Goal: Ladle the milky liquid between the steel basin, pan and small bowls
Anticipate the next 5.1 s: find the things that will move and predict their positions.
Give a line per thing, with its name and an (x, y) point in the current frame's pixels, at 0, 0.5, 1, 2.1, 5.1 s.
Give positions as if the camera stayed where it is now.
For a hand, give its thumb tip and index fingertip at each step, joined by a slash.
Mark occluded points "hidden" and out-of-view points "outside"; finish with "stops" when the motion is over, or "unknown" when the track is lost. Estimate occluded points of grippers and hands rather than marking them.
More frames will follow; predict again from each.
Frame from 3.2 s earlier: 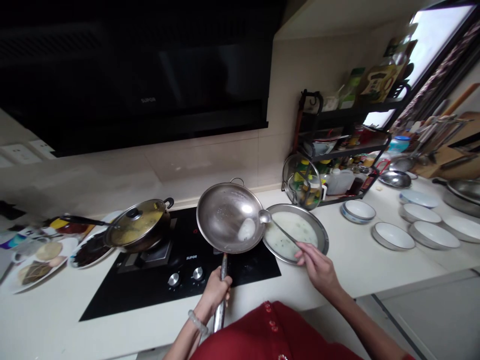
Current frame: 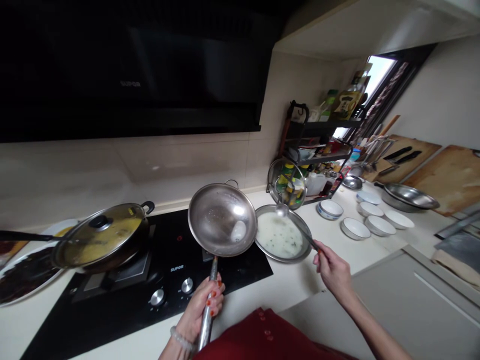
long-handled steel pan: (222, 219) (223, 219) (223, 219) (227, 216) (255, 208)
steel ladle: (299, 228) (259, 234) (259, 239) (318, 235) (340, 244)
left hand: (220, 279)/(219, 279) (220, 278)/(218, 279) (220, 279)/(217, 279) (232, 287)/(226, 283) (280, 283)/(270, 282)
right hand: (320, 255)/(311, 242) (273, 247)/(263, 240) (283, 247)/(281, 241) (336, 265)/(326, 249) (323, 262)/(313, 254)

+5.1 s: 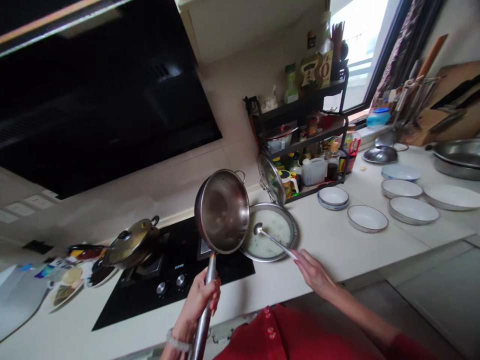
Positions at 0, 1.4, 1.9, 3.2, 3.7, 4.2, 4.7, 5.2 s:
long-handled steel pan: (223, 212) (200, 224) (197, 229) stops
steel ladle: (277, 243) (280, 247) (282, 250) (317, 252) (317, 252) (317, 252) (317, 252) hidden
wide steel basin: (269, 232) (269, 232) (269, 232) (297, 243) (306, 241) (310, 243) (310, 243) hidden
left hand: (222, 281)/(216, 280) (190, 263)/(196, 262) (247, 269)/(248, 267) (304, 274)/(297, 273) (319, 271)/(318, 272) (322, 293)/(327, 297) outside unknown
right hand: (296, 261)/(288, 252) (296, 260)/(298, 253) (299, 261)/(296, 256) (338, 259)/(340, 257) (351, 251)/(353, 259) unknown

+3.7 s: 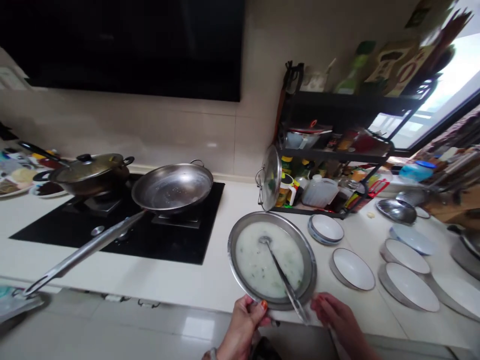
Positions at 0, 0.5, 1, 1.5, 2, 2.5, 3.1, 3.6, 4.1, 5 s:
wide steel basin: (271, 260) (275, 251) stops
left hand: (268, 301)/(267, 300) (259, 328)/(263, 332) outside unknown

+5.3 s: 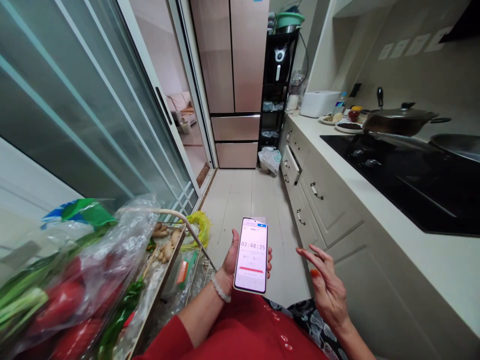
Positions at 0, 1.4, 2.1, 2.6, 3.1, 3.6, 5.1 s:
smartphone: (251, 255) (149, 272) hidden hidden hidden hidden hidden
left hand: (234, 230)/(271, 249) (187, 288)/(210, 278) (427, 355)/outside unknown
right hand: (312, 271)/(302, 253) (174, 259)/(177, 263) outside/(382, 359) unknown

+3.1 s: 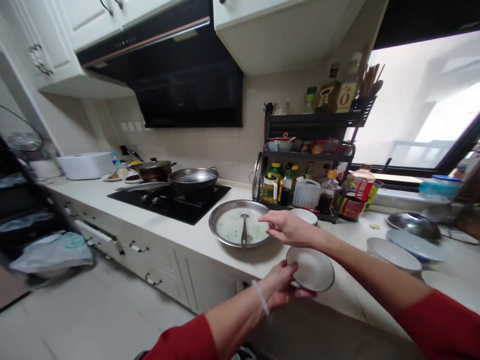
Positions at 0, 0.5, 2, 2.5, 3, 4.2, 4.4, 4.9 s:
steel ladle: (245, 229) (243, 225) (274, 209) (265, 206) (270, 208) (265, 214) (261, 211) (244, 216)
small white bowl with dark rim: (311, 269) (212, 290) (213, 223) (222, 220) hidden (198, 242) (198, 244) (196, 240)
left hand: (298, 265)/(296, 263) (205, 285)/(210, 288) (205, 214)/(211, 221) (214, 211)/(219, 217) unknown
right hand: (268, 231)/(256, 224) (246, 241)/(244, 243) (285, 201)/(285, 205) (270, 196)/(271, 198) (272, 216)/(267, 211) (271, 205)/(273, 206) (267, 200)/(269, 201) (244, 203)/(247, 206)

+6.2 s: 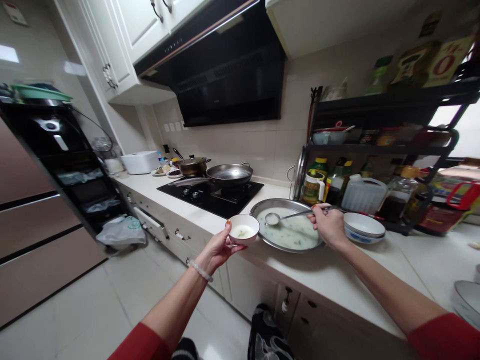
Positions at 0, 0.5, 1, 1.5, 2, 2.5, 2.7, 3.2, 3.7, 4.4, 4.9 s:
steel ladle: (296, 214) (295, 204) (283, 210) (295, 212) (294, 219) (297, 216) (296, 211) (288, 207) (295, 213) (298, 215) (299, 210)
right hand: (311, 206)/(312, 209) (313, 194)/(315, 196) (301, 203)/(299, 204) (312, 212)/(309, 210) (309, 211)/(308, 214) (314, 208)/(316, 208) (314, 202)/(316, 203) (304, 197)/(304, 200) (311, 219)/(306, 214) (313, 208)/(313, 210) (315, 200)/(318, 202)

